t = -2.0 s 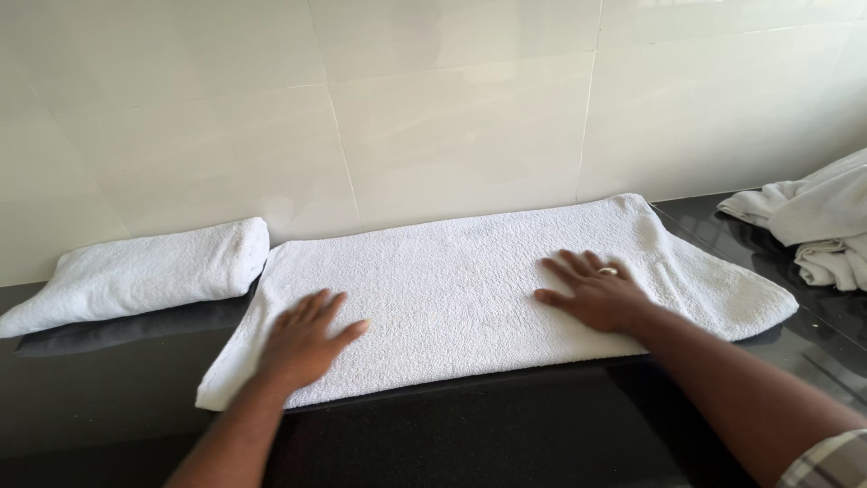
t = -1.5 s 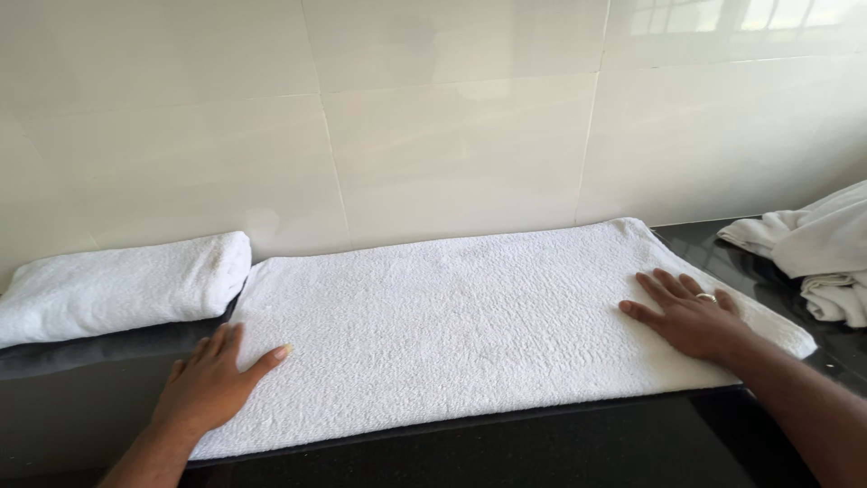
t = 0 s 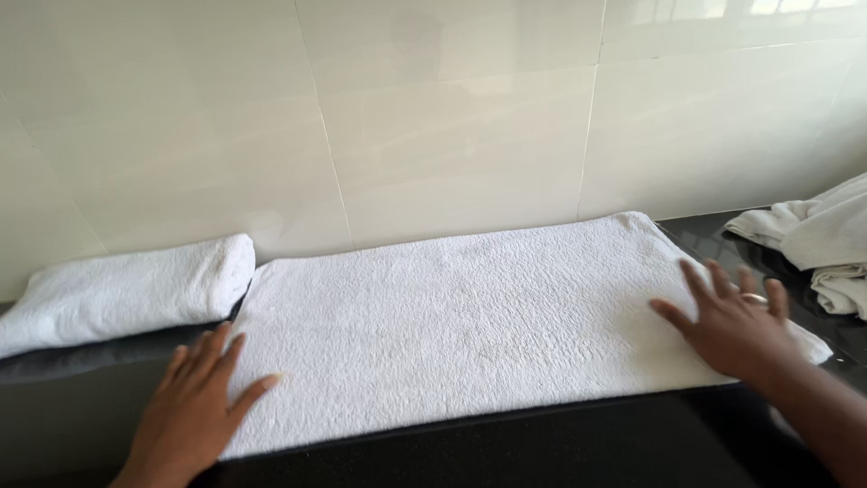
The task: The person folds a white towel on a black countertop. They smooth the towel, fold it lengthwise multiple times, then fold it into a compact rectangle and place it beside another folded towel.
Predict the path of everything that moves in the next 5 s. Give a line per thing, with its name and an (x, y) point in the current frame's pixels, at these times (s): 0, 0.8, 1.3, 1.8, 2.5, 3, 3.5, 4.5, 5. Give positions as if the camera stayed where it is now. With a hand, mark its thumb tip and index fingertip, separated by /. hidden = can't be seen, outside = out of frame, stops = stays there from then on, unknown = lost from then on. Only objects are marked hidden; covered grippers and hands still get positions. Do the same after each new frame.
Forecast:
white terry towel: (474, 329) (477, 322) (480, 322) (475, 319) (477, 319) (481, 330) (477, 315) (486, 363) (473, 336)
left hand: (266, 388)/(236, 344) (343, 434)/(363, 381) (288, 433)/(328, 376) (225, 423)/(237, 379) (214, 411)/(230, 378) (194, 397)/(210, 376) (187, 362)/(200, 357) (193, 373)/(189, 381) (186, 334)/(188, 361)
right hand: (654, 311)/(681, 263) (597, 345)/(591, 301) (586, 400)/(535, 351) (702, 329)/(663, 303) (761, 311)/(751, 294) (765, 293)/(762, 279) (778, 274)/(780, 265) (756, 276)/(764, 281) (718, 270)/(734, 273)

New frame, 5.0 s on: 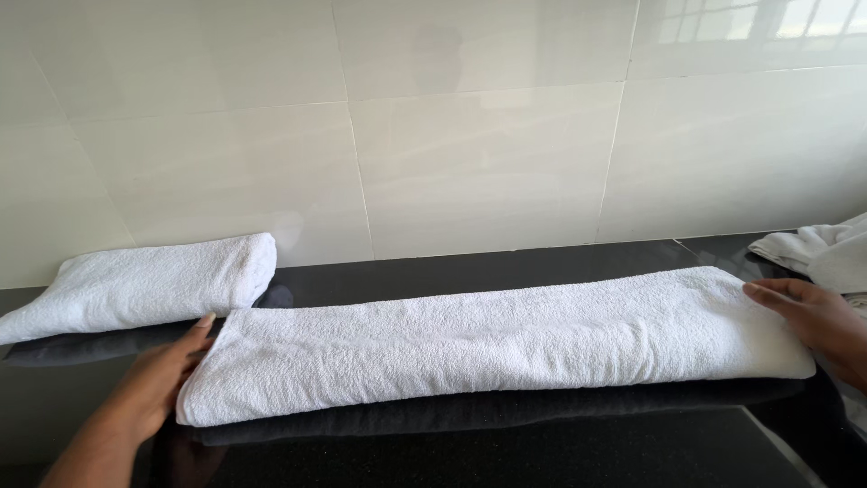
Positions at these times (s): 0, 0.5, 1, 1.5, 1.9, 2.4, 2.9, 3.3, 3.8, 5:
white terry towel: (488, 344) (490, 341) (492, 334) (494, 339) (502, 335) (499, 342) (491, 349) (489, 344) (492, 344) (496, 329)
left hand: (209, 324)/(209, 350) (228, 348)/(212, 326) (238, 352)/(234, 342) (409, 407)/(407, 347) (440, 393)/(468, 361) (437, 398)/(434, 381) (453, 334)/(465, 328) (454, 352)/(432, 310) (371, 337)/(338, 305) (396, 332)/(376, 301)
right hand: (745, 292)/(762, 296) (753, 290)/(776, 263) (744, 305)/(738, 300) (547, 396)/(527, 328) (543, 396)/(486, 355) (545, 376)/(552, 364) (479, 322)/(476, 304) (468, 353)/(481, 307) (542, 326)/(554, 289) (566, 327)/(561, 289)

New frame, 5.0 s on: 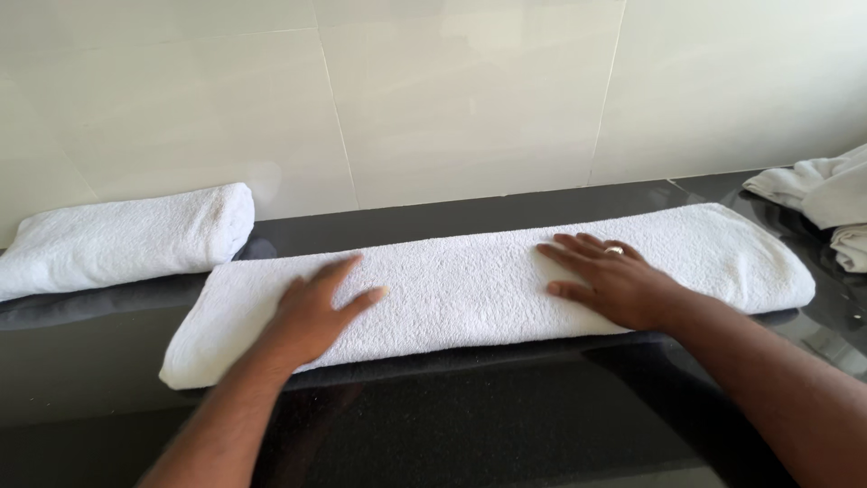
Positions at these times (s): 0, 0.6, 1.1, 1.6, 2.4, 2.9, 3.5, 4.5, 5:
white terry towel: (481, 289) (478, 296) (477, 291) (484, 298) (470, 293) (468, 284) (469, 282) (468, 324) (474, 311)
left hand: (372, 297)/(349, 265) (331, 305)/(303, 274) (283, 292)/(232, 272) (450, 381)/(440, 306) (316, 373)/(327, 311) (231, 352)/(219, 313) (173, 303)/(163, 280) (192, 305)/(154, 332) (205, 303)/(171, 313)
right hand: (556, 282)/(549, 244) (627, 256)/(635, 225) (661, 244)/(676, 219) (525, 326)/(516, 271) (653, 312)/(618, 254) (732, 261)/(713, 234) (749, 218)/(748, 186) (722, 237)/(730, 254) (700, 244)/(737, 221)

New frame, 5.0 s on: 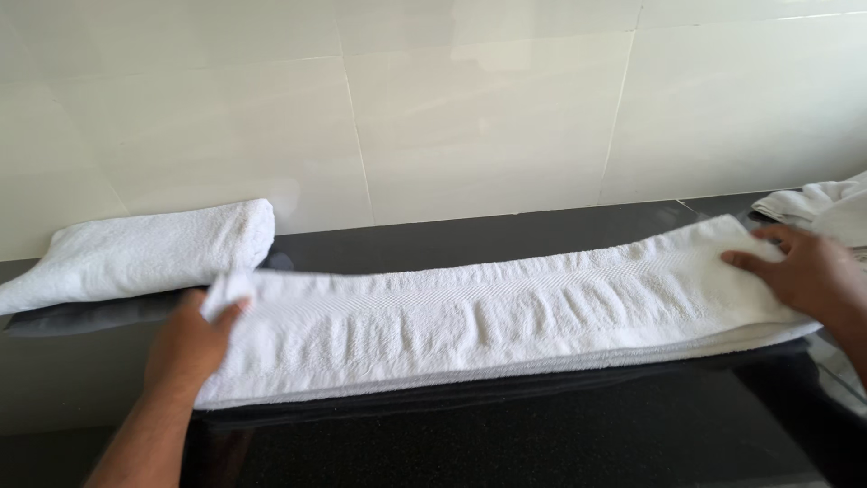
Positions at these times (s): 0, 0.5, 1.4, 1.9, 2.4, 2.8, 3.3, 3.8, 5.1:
white terry towel: (499, 321) (501, 319) (512, 316) (505, 318) (506, 316) (513, 316) (516, 317) (514, 319) (501, 320)
left hand: (246, 304)/(213, 312) (387, 314)/(357, 271) (508, 337)/(492, 290) (376, 311)/(346, 279) (299, 302)/(269, 285) (276, 307)/(224, 330) (262, 321)/(236, 323) (251, 297)/(212, 232) (254, 308)/(199, 298)
right hand: (725, 263)/(763, 241) (575, 304)/(577, 259) (505, 326)/(505, 277) (605, 287)/(617, 250) (658, 272)/(678, 243) (684, 269)/(708, 247) (665, 275)/(686, 252) (641, 276)/(664, 250) (420, 315)/(442, 270)

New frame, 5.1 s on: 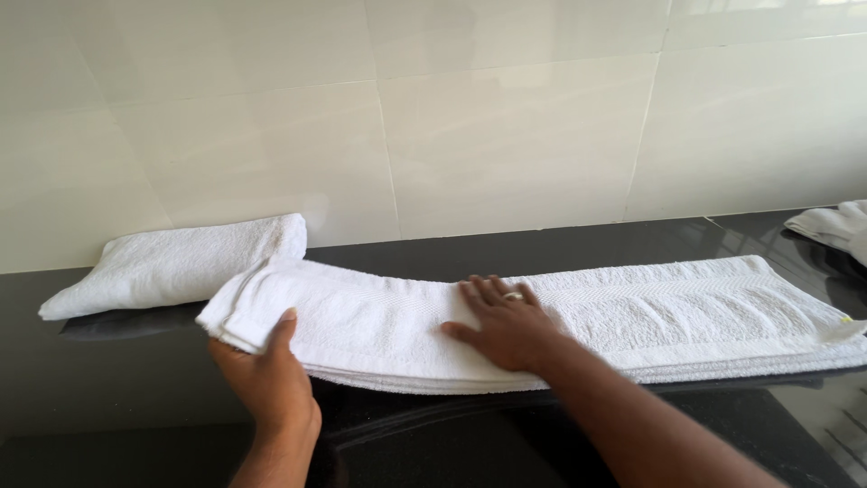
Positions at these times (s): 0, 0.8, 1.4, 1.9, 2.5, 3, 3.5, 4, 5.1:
white terry towel: (526, 329) (521, 330) (632, 313) (626, 313) (591, 302) (522, 320) (525, 318) (556, 322) (562, 327)
left hand: (291, 314)/(241, 305) (335, 238)/(282, 222) (566, 292)/(532, 220) (542, 353)/(473, 306) (466, 315)/(433, 291) (415, 327)/(373, 290) (429, 334)/(371, 298) (435, 331)/(421, 282) (458, 328)/(418, 294)
right hand: (446, 323)/(466, 280) (548, 332)/(536, 274) (540, 328)/(521, 280) (558, 340)/(543, 297) (583, 334)/(570, 296) (597, 288)/(593, 278) (549, 289)/(590, 265) (660, 308)/(692, 258) (661, 302)/(692, 294)

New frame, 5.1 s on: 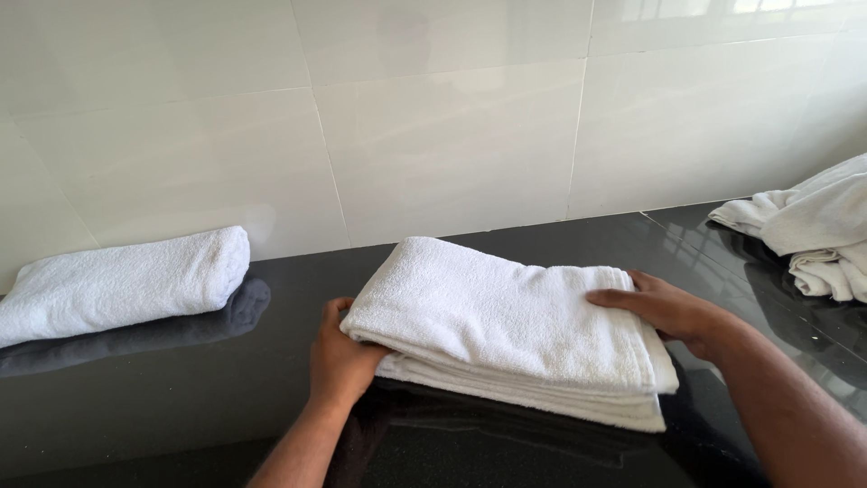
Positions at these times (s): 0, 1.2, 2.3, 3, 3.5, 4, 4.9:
white terry towel: (501, 328) (428, 358) (419, 301) (437, 292) (426, 295) (425, 298) (443, 316)
left hand: (399, 337)/(358, 305) (388, 319)/(355, 303) (403, 357)/(386, 307) (357, 348)/(391, 307) (330, 336)/(358, 312) (317, 358)/(342, 332) (413, 248)/(420, 227)
right hand: (592, 297)/(623, 287) (534, 300)/(547, 277) (510, 302)/(531, 257) (551, 307)/(518, 261) (533, 312)/(524, 259) (542, 321)/(499, 277) (482, 210)/(451, 207)

